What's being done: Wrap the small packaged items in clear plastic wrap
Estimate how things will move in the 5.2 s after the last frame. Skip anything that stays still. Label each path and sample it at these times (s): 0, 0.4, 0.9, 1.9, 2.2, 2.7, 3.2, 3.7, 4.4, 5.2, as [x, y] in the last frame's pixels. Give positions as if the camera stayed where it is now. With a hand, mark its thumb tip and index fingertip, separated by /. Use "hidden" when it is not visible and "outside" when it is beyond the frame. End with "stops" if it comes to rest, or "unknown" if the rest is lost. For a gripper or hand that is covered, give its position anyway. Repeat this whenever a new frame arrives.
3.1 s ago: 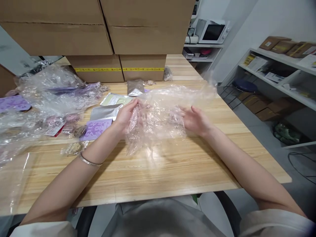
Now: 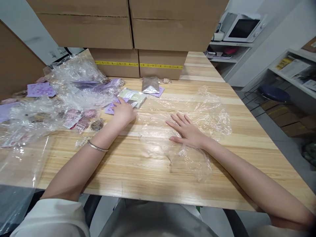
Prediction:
clear plastic wrap sheet: [184, 132] [185, 132] [184, 135] [181, 143] [181, 143] [179, 146] [185, 122] [186, 117] [189, 115] [179, 123]
silver pouch of green powder: [131, 104] [127, 100] [127, 101] [176, 109] [184, 124] [184, 125] [184, 125] [184, 125] [185, 126] [178, 136]
purple sachet: [112, 108] hidden hidden [173, 127] [184, 138] [185, 135] [185, 135] [185, 135] [183, 134] [176, 145]
left hand: [133, 114]/[125, 105] [128, 108]/[123, 104] [127, 110]/[125, 101] [167, 110]/[168, 104] [170, 132]/[173, 118] [141, 151]/[155, 138] [153, 121]/[150, 128] [150, 115]/[147, 113] [175, 140]/[181, 118] [142, 140]/[159, 130]

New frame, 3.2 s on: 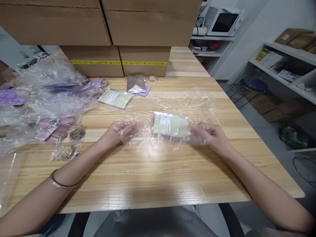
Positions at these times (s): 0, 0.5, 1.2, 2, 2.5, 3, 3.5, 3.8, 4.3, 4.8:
clear plastic wrap sheet: [170, 122] [173, 116] [176, 114] [165, 124] [164, 120] [162, 122] [162, 127] [163, 127] [163, 129] [164, 135]
silver pouch of green powder: [171, 125] [171, 125] [174, 124] [166, 137] [166, 127] [182, 119] [169, 136] [169, 135] [163, 128] [164, 136]
purple sachet: [170, 137] [170, 137] [171, 134] [164, 147] [166, 125] [164, 121] [160, 131] [161, 131] [162, 125] hidden
left hand: [138, 124]/[137, 131] [136, 117]/[133, 115] [164, 141]/[169, 117] [129, 145]/[146, 133] [124, 122]/[123, 130] unknown
right hand: [193, 128]/[193, 136] [200, 115]/[203, 123] [182, 139]/[178, 117] [185, 144]/[173, 130] [195, 129]/[185, 129] [194, 119]/[188, 124] [199, 128]/[199, 115] [194, 145]/[180, 129] [203, 130]/[197, 134] [191, 129]/[186, 118]

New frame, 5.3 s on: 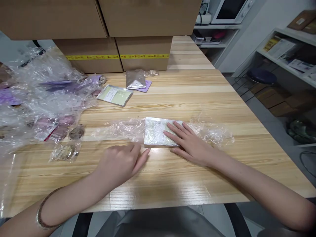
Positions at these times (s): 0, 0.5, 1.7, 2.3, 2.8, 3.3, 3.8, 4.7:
clear plastic wrap sheet: [164, 132] [165, 132] [179, 127] [165, 124] [160, 130] [185, 83] [178, 63] [178, 64]
silver pouch of green powder: [163, 132] [163, 131] [168, 130] [161, 130] [163, 133] [184, 88] [178, 66] [178, 68]
purple sachet: hidden hidden hidden hidden [166, 139] [187, 81] [179, 60] [179, 62]
left hand: [147, 153]/[134, 153] [152, 139]/[141, 132] [163, 138]/[171, 129] [168, 140]/[172, 129] [152, 136]/[163, 124] [131, 108]/[133, 99] [119, 100]/[120, 94] [149, 121]/[154, 99]
right hand: [171, 150]/[163, 132] [171, 150]/[163, 132] [188, 127]/[178, 119] [169, 132]/[159, 128] [173, 146]/[164, 128] [199, 79]/[198, 84] [174, 74]/[181, 63] [171, 89]/[157, 100]

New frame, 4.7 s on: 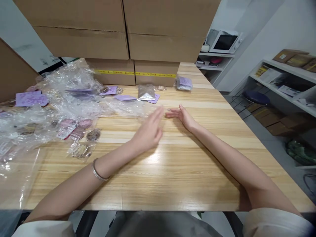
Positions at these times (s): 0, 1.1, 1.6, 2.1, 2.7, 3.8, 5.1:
clear plastic wrap sheet: [126, 109] [181, 142] [181, 128] [181, 139] [173, 140] [172, 141] [172, 144]
silver pouch of brown powder: [147, 92] [147, 92] [147, 92] [147, 92] [147, 92] [151, 91] [179, 142]
purple sachet: [125, 98] [143, 101] [143, 101] [143, 101] [143, 101] [146, 93] [177, 136]
left hand: [161, 128]/[167, 110] [159, 129]/[156, 129] [181, 162]/[188, 149] [164, 135]/[163, 139] [145, 115]/[141, 121] [149, 88]/[144, 87] [152, 138]/[139, 143]
right hand: [180, 103]/[166, 111] [188, 121]/[183, 121] [197, 115]/[197, 118] [212, 120]/[220, 111] [166, 154]/[164, 128] [162, 154]/[162, 131] [181, 131]/[189, 118]

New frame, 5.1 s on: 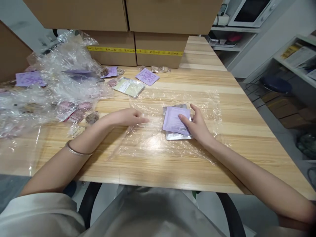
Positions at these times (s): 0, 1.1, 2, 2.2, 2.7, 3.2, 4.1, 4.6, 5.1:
clear plastic wrap sheet: [170, 128] [190, 121] [193, 136] [189, 128] [176, 129] [172, 127] [171, 122] [175, 116] [177, 110]
silver pouch of brown powder: [178, 127] [178, 130] [181, 130] [179, 130] [178, 128] [174, 127] [175, 118] [176, 123] [180, 124]
purple sachet: [176, 120] [175, 117] [175, 114] [177, 120] [175, 118] [171, 116] [173, 108] [175, 115] [178, 114]
left hand: [150, 122]/[136, 125] [192, 103]/[196, 108] [187, 139]/[194, 127] [172, 112]/[183, 108] [164, 121]/[168, 120] [150, 121]/[148, 124] [166, 113]/[163, 115] [161, 119]/[162, 119] [167, 118]/[166, 116]
right hand: [181, 115]/[191, 102] [195, 116]/[183, 106] [203, 116]/[208, 115] [187, 121]/[183, 114] [193, 125]/[181, 121] [192, 133]/[175, 118] [184, 131]/[180, 108] [177, 136]/[170, 132] [180, 116]/[180, 119]

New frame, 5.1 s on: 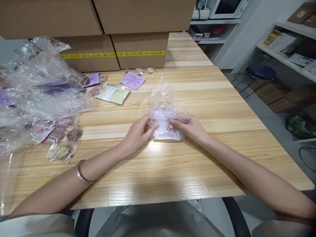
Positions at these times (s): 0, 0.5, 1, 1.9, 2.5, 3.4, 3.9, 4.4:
clear plastic wrap sheet: [165, 115] [162, 113] [160, 111] [175, 131] [169, 135] [181, 80] [177, 64] [174, 63]
silver pouch of brown powder: [168, 132] [170, 130] [165, 127] [174, 147] [169, 138] [181, 81] [177, 65] [174, 63]
purple sachet: [164, 122] [162, 119] [161, 117] [171, 136] [169, 131] hidden hidden hidden
left hand: [156, 125]/[155, 123] [167, 137]/[170, 122] [160, 130]/[167, 117] [167, 151]/[178, 141] [167, 138]/[165, 120] [146, 113]/[148, 110] [138, 109]/[143, 107] [101, 105]/[97, 103]
right hand: [169, 122]/[169, 124] [172, 116]/[170, 121] [180, 108]/[173, 117] [174, 120]/[169, 113] [173, 157]/[164, 120] [191, 81]/[193, 76] [180, 63]/[183, 60] [171, 81]/[181, 73]

